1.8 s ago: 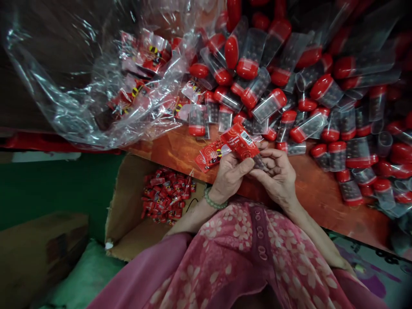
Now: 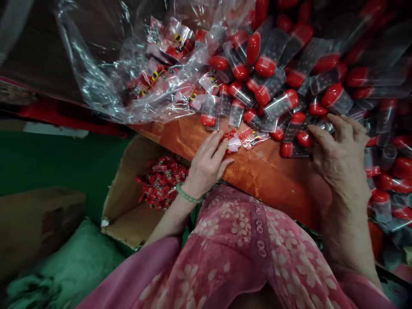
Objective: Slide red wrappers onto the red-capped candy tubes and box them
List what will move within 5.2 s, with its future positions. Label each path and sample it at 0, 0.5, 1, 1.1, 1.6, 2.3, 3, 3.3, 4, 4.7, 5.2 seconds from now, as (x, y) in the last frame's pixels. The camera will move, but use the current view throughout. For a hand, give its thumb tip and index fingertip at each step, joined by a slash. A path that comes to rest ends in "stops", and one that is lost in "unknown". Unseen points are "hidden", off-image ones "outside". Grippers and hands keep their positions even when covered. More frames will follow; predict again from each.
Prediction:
red-capped candy tube: (317, 133) (323, 142) (276, 157) (277, 160) (262, 170) (253, 173) (254, 176) (260, 171) (256, 163) (251, 153) (248, 162)
red printed wrapper: (227, 144) (228, 144) (225, 147) (227, 151) (236, 166) (240, 171) (238, 175) (239, 162) (238, 147) (244, 148) (246, 160)
left hand: (231, 159)/(230, 142) (231, 152)/(233, 148) (233, 152)/(227, 154) (236, 155)/(229, 156) (242, 170)/(237, 169) (244, 177)/(245, 171) (252, 185)/(247, 180) (241, 178)/(244, 156) (251, 158)/(251, 153) (258, 155)/(262, 159) (258, 173)/(267, 176)
right hand: (310, 142)/(308, 129) (307, 151)/(308, 138) (275, 166)/(273, 151) (275, 168)/(273, 156) (261, 177)/(256, 167) (255, 178)/(250, 174) (250, 180)/(247, 180) (258, 173)/(252, 164) (256, 171)/(256, 163) (250, 164)/(259, 160) (244, 180)/(260, 176)

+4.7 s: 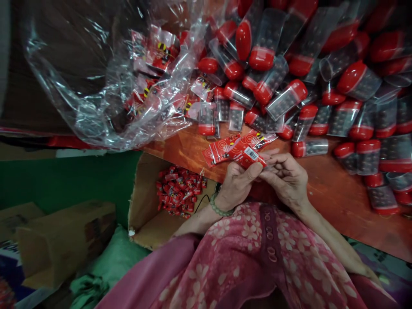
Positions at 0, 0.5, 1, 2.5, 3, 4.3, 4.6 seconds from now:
red-capped candy tube: (256, 161) (255, 171) hidden hidden hidden hidden hidden
red printed wrapper: (248, 156) (252, 170) hidden hidden hidden hidden hidden
red-capped candy tube: (310, 149) (310, 149) (310, 149) (297, 159) (290, 164) (276, 162) (286, 187)
red printed wrapper: hidden hidden hidden (234, 149) (232, 147) (233, 162) (249, 178)
left hand: (264, 164)/(270, 165) (267, 187)/(278, 186) unknown
right hand: (257, 175)/(266, 166) (252, 193)/(270, 183) (287, 171)/(289, 167) (304, 160)/(291, 153) (297, 166)/(284, 159) (285, 168)/(273, 157) (290, 193)/(279, 180)

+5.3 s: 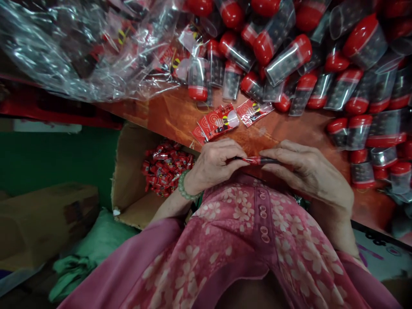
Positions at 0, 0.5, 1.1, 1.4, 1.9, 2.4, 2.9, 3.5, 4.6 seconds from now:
red-capped candy tube: (264, 160) (256, 159) (264, 166) (264, 167) (273, 160) (263, 150) (264, 147) (267, 140) (212, 156)
red printed wrapper: (242, 160) (241, 161) (248, 167) (246, 166) (249, 156) (242, 131) (243, 129) (258, 130) (208, 154)
left hand: (252, 163)/(247, 162) (256, 169)/(249, 171) (263, 174)/(255, 174) (263, 176)/(256, 166) (261, 181)/(255, 142) (256, 139)/(257, 141) (261, 139)/(261, 139) (271, 138)/(262, 139) (216, 162)/(220, 156)
right hand: (265, 169)/(258, 160) (255, 162)/(251, 159) (273, 168)/(267, 163) (273, 171)/(269, 166) (282, 159)/(281, 154) (262, 157)/(259, 148) (259, 155)/(259, 146) (264, 152)/(270, 133) (228, 177)/(230, 158)

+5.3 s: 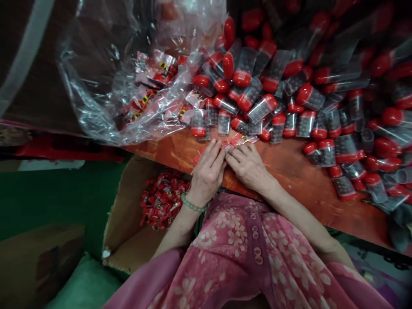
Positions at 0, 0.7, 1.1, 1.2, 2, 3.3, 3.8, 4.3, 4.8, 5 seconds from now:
red-capped candy tube: (277, 128) (274, 130) (276, 140) (273, 143) (253, 173) (251, 175) (250, 177) (258, 183) (259, 174) (261, 168)
red printed wrapper: (218, 150) (221, 147) (220, 149) (217, 150) (234, 174) (233, 176) (233, 177) (233, 181) (231, 164) (235, 157)
left hand: (224, 163)/(229, 148) (223, 154)/(223, 156) (220, 152)/(220, 155) (221, 154)/(219, 156) (238, 176)/(235, 177) (248, 181)/(247, 179) (247, 182)/(241, 187) (247, 194)/(246, 172) (252, 176)/(253, 177) (255, 168)/(254, 172)
right hand: (228, 160)/(225, 156) (262, 136)/(276, 121) (275, 145)/(268, 134) (273, 150)/(266, 138) (252, 180)/(244, 173) (250, 182)/(240, 177) (247, 185)/(236, 177) (253, 185)/(245, 179) (253, 179)/(246, 168) (255, 169)/(253, 161)

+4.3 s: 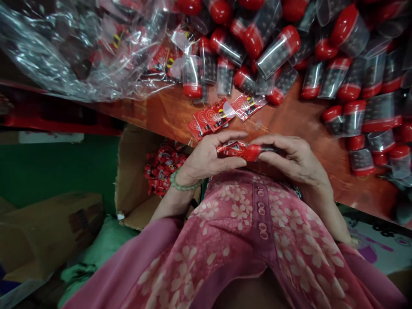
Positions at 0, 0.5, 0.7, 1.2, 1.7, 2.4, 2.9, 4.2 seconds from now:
red-capped candy tube: (264, 152) (266, 141) (268, 135) (264, 126) (263, 124) (263, 124) (259, 121) (251, 128)
red printed wrapper: (234, 150) (232, 129) (237, 120) (237, 109) (239, 106) (240, 101) (243, 104) (239, 119)
left hand: (250, 165)/(250, 142) (257, 143)/(258, 147) (262, 133)/(259, 140) (257, 118)/(259, 124) (259, 109)/(259, 121) (262, 109)/(262, 117) (260, 114)/(261, 125) (254, 121)/(262, 123)
right hand: (257, 155)/(248, 148) (258, 148)/(250, 135) (262, 136)/(260, 126) (260, 128)/(258, 119) (260, 131)/(257, 119) (257, 135)/(262, 117) (258, 133)/(261, 125) (252, 146)/(267, 135)

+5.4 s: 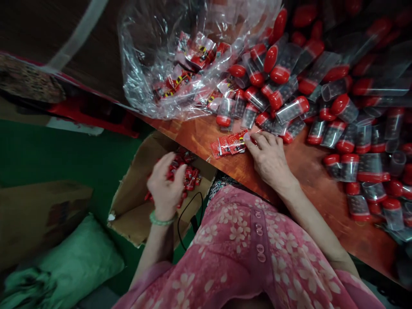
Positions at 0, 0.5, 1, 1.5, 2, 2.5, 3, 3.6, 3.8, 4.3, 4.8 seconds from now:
red-capped candy tube: (292, 110) (292, 110) (293, 108) (294, 109) (283, 151) (291, 158) (306, 163) (304, 184) (297, 192) (299, 192) (300, 185)
red printed wrapper: hidden (243, 139) (239, 138) (239, 140) (240, 140) (243, 146) (263, 166) (277, 178) (278, 185) (282, 186) (284, 184)
left hand: (185, 168)/(179, 156) (235, 150)/(245, 144) (242, 148)/(243, 145) (239, 140)/(236, 142) (239, 142)/(239, 144) (249, 153)/(245, 153) (270, 170)/(263, 172) (286, 185)/(278, 182) (290, 192)/(280, 188) (290, 193)/(285, 189) (297, 185)/(287, 190)
right hand: (252, 148)/(243, 138) (242, 149)/(239, 149) (290, 123)/(279, 109) (282, 111)/(283, 105) (279, 159)/(283, 143) (289, 168)/(291, 149) (305, 174)/(305, 154) (310, 193)/(296, 179) (301, 197)/(285, 188) (305, 196)/(292, 189) (301, 189)/(292, 180)

